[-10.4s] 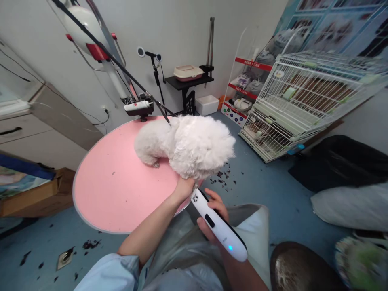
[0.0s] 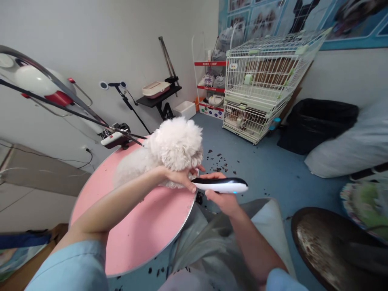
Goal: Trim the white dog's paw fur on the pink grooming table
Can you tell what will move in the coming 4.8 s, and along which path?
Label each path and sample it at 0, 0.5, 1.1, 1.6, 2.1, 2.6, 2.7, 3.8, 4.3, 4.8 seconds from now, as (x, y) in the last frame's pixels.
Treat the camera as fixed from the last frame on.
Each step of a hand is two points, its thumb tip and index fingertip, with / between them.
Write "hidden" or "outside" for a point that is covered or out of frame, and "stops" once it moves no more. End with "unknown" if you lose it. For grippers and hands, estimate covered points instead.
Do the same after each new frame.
white and black electric pet clipper: (220, 186) (229, 193) (220, 210) (226, 208) (214, 214) (215, 207) (218, 209) (206, 218) (213, 217) (225, 217)
right hand: (205, 190)/(207, 178) (216, 193)/(220, 184) (202, 209)/(213, 195) (207, 204)/(217, 193) (195, 208)/(208, 199) (196, 206)/(207, 192) (197, 206)/(209, 191) (195, 208)/(201, 207) (198, 214)/(204, 200) (205, 211)/(215, 198)

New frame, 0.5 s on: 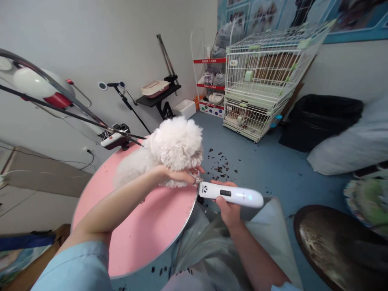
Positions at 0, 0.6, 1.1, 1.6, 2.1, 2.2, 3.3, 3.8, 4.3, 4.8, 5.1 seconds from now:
white and black electric pet clipper: (230, 195) (221, 213) (227, 210) (215, 216) (217, 210) (219, 211) (208, 220) (215, 220) (227, 220) (238, 197) (232, 195)
left hand: (196, 184)/(203, 174) (199, 179)/(202, 174) (199, 180)/(204, 177) (202, 179)/(206, 177) (202, 175)/(206, 177) (202, 176)/(206, 177) (205, 182)/(206, 182) (200, 184)/(206, 180) (197, 186)/(206, 177) stops
right hand: (217, 195)/(221, 186) (203, 211)/(214, 197) (209, 206)/(218, 195) (197, 210)/(210, 201) (197, 208)/(209, 194) (198, 208)/(210, 193) (196, 209)/(202, 210) (199, 216)/(205, 202) (207, 213)/(216, 200) (225, 194)/(228, 190) (223, 192)/(224, 186)

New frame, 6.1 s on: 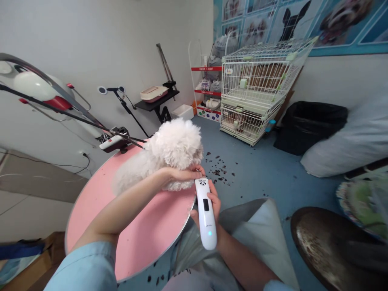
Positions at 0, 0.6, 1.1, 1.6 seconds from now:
left hand: (205, 180)/(204, 177) (198, 185)/(204, 177) (196, 186)/(203, 178) (203, 186)/(206, 182)

